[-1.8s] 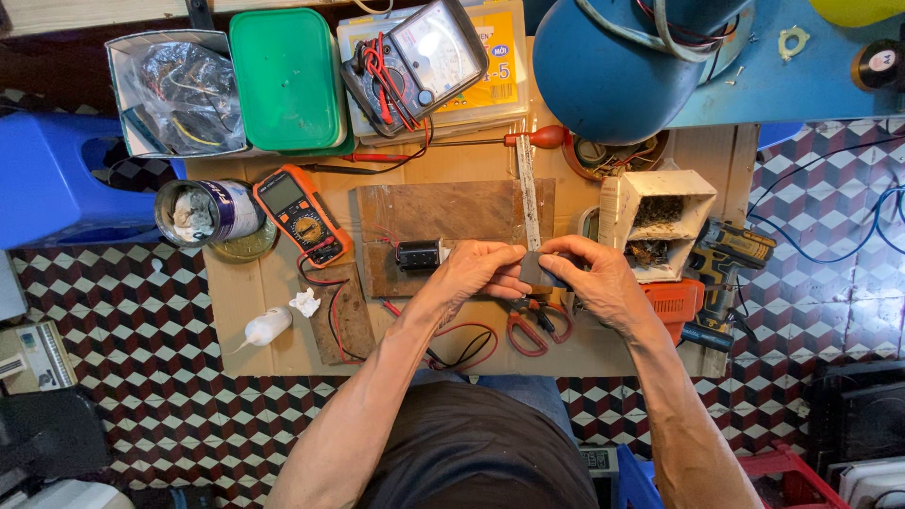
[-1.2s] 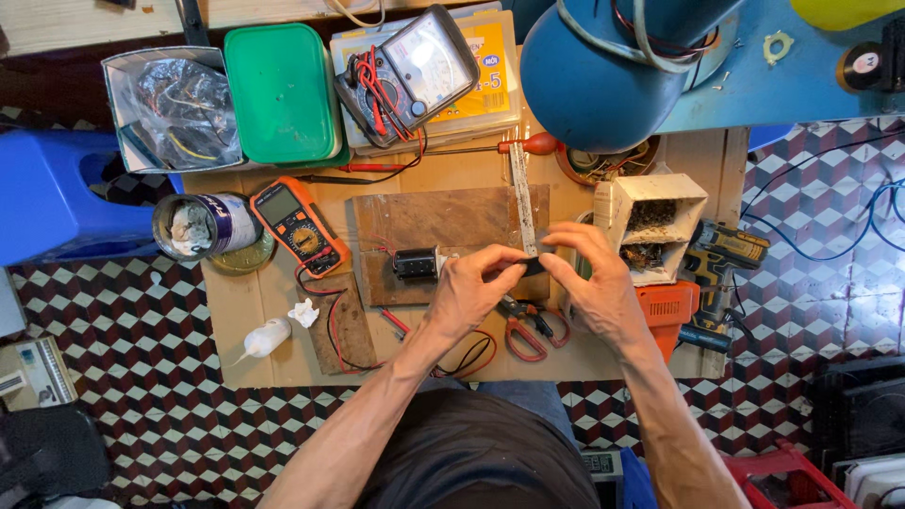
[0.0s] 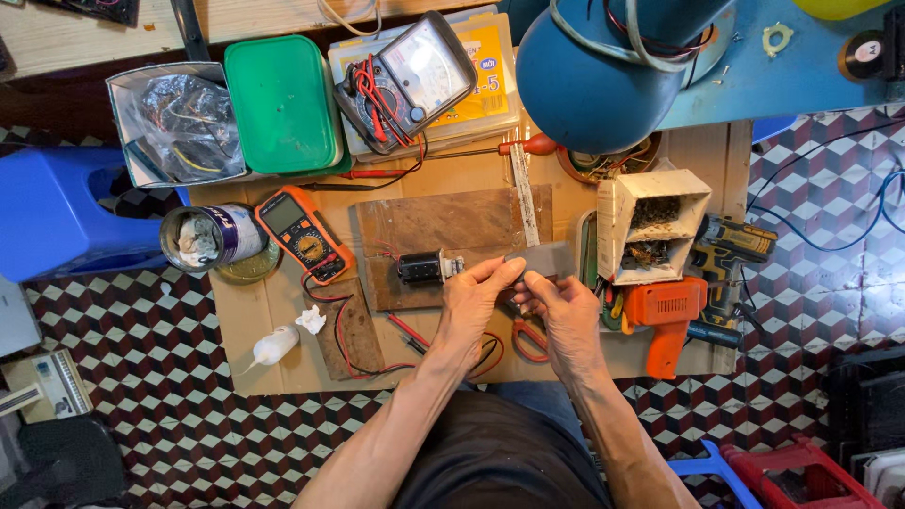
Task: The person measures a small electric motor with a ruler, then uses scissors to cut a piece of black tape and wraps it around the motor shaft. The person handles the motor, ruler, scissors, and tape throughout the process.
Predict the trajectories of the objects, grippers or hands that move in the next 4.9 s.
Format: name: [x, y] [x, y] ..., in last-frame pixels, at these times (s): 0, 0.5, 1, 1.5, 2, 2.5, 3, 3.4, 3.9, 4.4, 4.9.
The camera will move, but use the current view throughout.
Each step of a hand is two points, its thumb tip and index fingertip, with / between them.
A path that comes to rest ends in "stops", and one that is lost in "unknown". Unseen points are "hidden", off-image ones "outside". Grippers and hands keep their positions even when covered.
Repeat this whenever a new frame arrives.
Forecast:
red-handled scissors: [525, 327] [525, 327] [525, 327] [525, 327] [525, 327] [524, 314] [524, 339] [539, 335] [524, 331] [530, 305] [533, 305]
long strip of black tape: [539, 260] [541, 265] [542, 269] [540, 268] [537, 269] [535, 266] [500, 241] [514, 227] [499, 226] [531, 238] [537, 240]
left hand: [515, 263]/[523, 268] [512, 269]/[518, 267] [514, 271]/[519, 270] [512, 268]/[518, 272] [510, 270]/[510, 270] [507, 271]/[506, 260] [468, 246]/[469, 248] [482, 239]/[484, 236] [480, 235]/[479, 230] [494, 244]/[495, 240] [500, 248]/[501, 245]
right hand: [533, 275]/[529, 274] [541, 269]/[533, 283] [531, 279]/[523, 283] [526, 280]/[523, 282] [525, 279]/[521, 280] [527, 343]/[541, 313] [528, 364]/[528, 355] [529, 345]/[518, 357] [515, 348]/[512, 360] [523, 309]/[503, 331] [521, 312]/[513, 336]

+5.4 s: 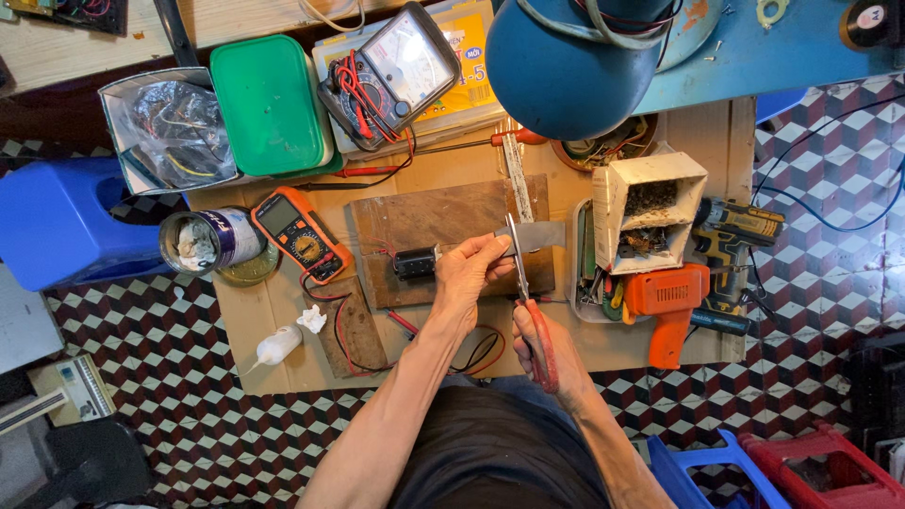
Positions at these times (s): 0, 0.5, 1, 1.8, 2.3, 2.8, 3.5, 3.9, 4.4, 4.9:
red-handled scissors: [525, 298] [527, 297] [529, 299] [528, 300] [527, 301] [501, 279] [492, 282] stops
long strip of black tape: [534, 235] [534, 234] [540, 236] [533, 234] [518, 239] [503, 244] stops
small piece of black tape: hidden hidden hidden hidden [503, 245] [470, 257] [464, 294] [465, 326] [452, 332] [467, 330]
left hand: [502, 241]/[502, 240] [501, 241]/[502, 241] [504, 244]/[505, 245] [503, 243]/[505, 245] [499, 244]/[503, 246] [467, 256]/[474, 251] [456, 305]/[466, 295] [449, 328]/[458, 320] [442, 330]/[451, 318] [459, 330]/[459, 313]
right hand: [520, 307]/[516, 336] [523, 309]/[517, 332] [526, 307]/[518, 337] [523, 308]/[521, 341] [520, 310]/[521, 341] [493, 311]/[525, 295] [479, 307]/[473, 299] [476, 329]/[473, 326] [460, 349]/[454, 333] [473, 340]/[480, 329]

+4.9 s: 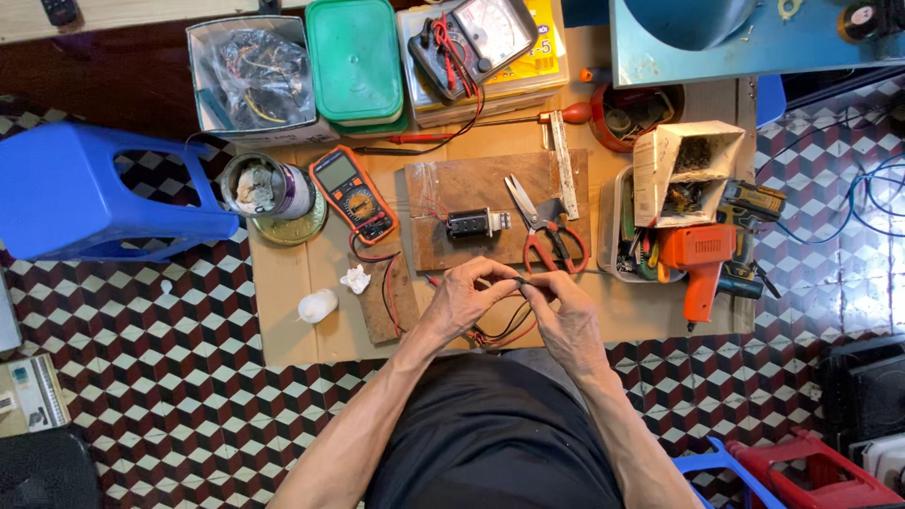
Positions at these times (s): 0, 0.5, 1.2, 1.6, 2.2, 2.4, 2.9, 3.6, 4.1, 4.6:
small black electric motor: [475, 225] [477, 227] [557, 163] [583, 132] [584, 119] [582, 119] [573, 121] [573, 119] [567, 126] [479, 214]
small piece of black tape: [519, 283] [566, 251] [584, 161] [601, 129] [591, 146] [588, 149] [585, 150] [584, 161] [587, 162] [582, 210]
left hand: [511, 284]/[509, 269] [498, 236]/[496, 219] [552, 189]/[542, 160] [570, 158]/[563, 127] [577, 154]/[571, 120] [575, 156]/[570, 123] [571, 161]/[566, 132] [575, 166]/[571, 137] [572, 173]/[566, 145] [487, 224]/[475, 209]
right hand: [527, 290]/[532, 281] [569, 257]/[569, 254] [588, 171]/[592, 171] [599, 140]/[612, 132] [592, 158]/[607, 143] [588, 163]/[602, 147] [589, 165]/[597, 147] [586, 168]/[594, 156] [584, 169]/[594, 150] [588, 214]/[586, 210]

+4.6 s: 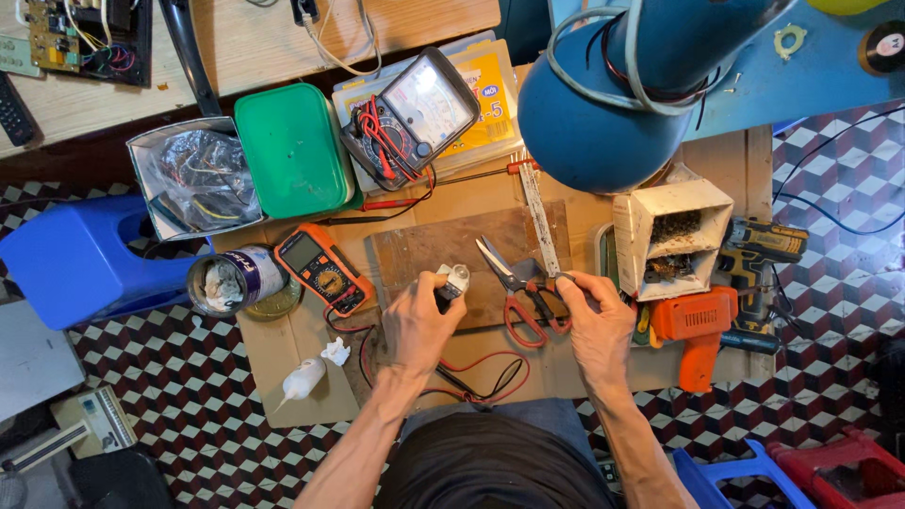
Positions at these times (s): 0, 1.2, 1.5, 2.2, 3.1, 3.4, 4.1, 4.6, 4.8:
small black electric motor: [447, 287] [432, 303] stops
long strip of black tape: [526, 269] [529, 242] [547, 274] [551, 271] [544, 256] [530, 267] [539, 274] [537, 270] [535, 268]
small piece of black tape: [557, 277] [567, 302] hidden hidden hidden hidden hidden hidden hidden
left hand: [459, 293]/[443, 282] [510, 256]/[512, 237] [504, 277]/[504, 249] [518, 299]/[490, 264] [520, 262]/[539, 256] [505, 268]/[527, 266] [518, 278]/[543, 271] stops
right hand: [563, 283]/[562, 275] [569, 310]/[576, 300] [529, 321]/[531, 309] [586, 274]/[588, 264] [553, 257]/[556, 255] [542, 268]/[543, 262] [542, 274]/[546, 265] [539, 278]/[541, 262] [539, 277]/[543, 256]

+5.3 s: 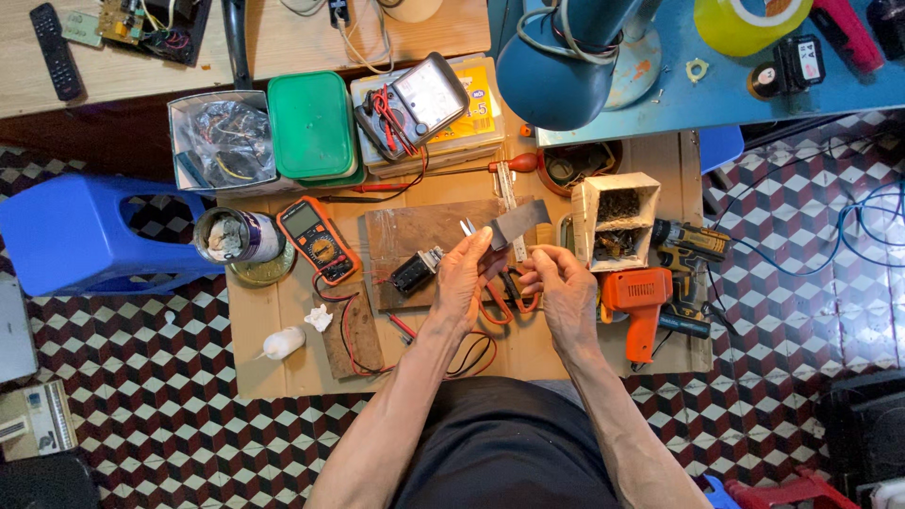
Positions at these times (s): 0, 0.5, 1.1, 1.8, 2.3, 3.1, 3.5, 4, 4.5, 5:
long strip of black tape: [518, 222] [521, 230] [526, 241] [530, 249] [520, 248] [521, 253] [520, 254] [538, 256] [525, 261] [487, 234]
left hand: [485, 235]/[498, 233] [494, 242]/[501, 235] [504, 270]/[508, 238] [510, 284]/[518, 263] [507, 266]/[512, 266] [499, 268]/[506, 267] [500, 267]/[506, 267] [513, 273]/[514, 265] [499, 269]/[504, 269] [460, 252]/[462, 255]
right hand: [538, 250]/[527, 247] [516, 250]/[509, 253] [525, 266]/[520, 275] [535, 277]/[530, 284] [523, 268]/[516, 268] [523, 267]/[520, 270] [521, 267]/[519, 270] [532, 264]/[525, 265] [520, 267]/[518, 270] [497, 304]/[511, 282]

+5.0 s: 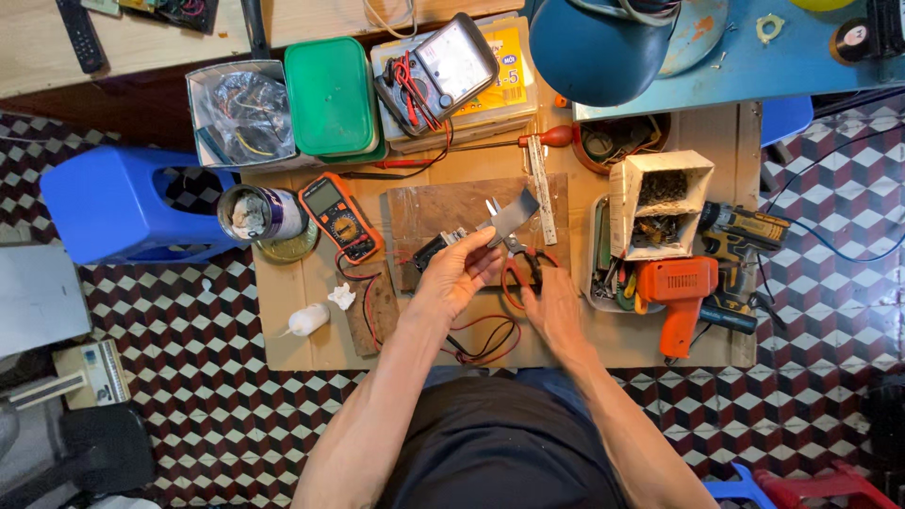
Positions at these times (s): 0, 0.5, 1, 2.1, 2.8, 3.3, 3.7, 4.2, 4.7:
red-handled scissors: [515, 253] [524, 277] [536, 352] [546, 273] [544, 283] [543, 283] [544, 284] [514, 237] [514, 237]
long strip of black tape: [515, 215] [496, 223] [527, 233] [541, 215] [551, 218] [554, 232] hidden hidden hidden
left hand: [485, 234]/[487, 237] [479, 231]/[480, 228] [498, 235]/[497, 219] [514, 227]/[512, 222] [519, 228]/[521, 226] [523, 238]/[524, 236] [521, 235]/[520, 232] [515, 236]/[514, 226] [530, 255]/[531, 246]
right hand: [523, 288]/[538, 265] [524, 304]/[525, 304] [516, 379]/[536, 365] [526, 293]/[521, 299] [528, 303]/[524, 309] [533, 294]/[531, 319] [527, 296]/[530, 320] [536, 250]/[547, 224] [545, 253]/[546, 240]

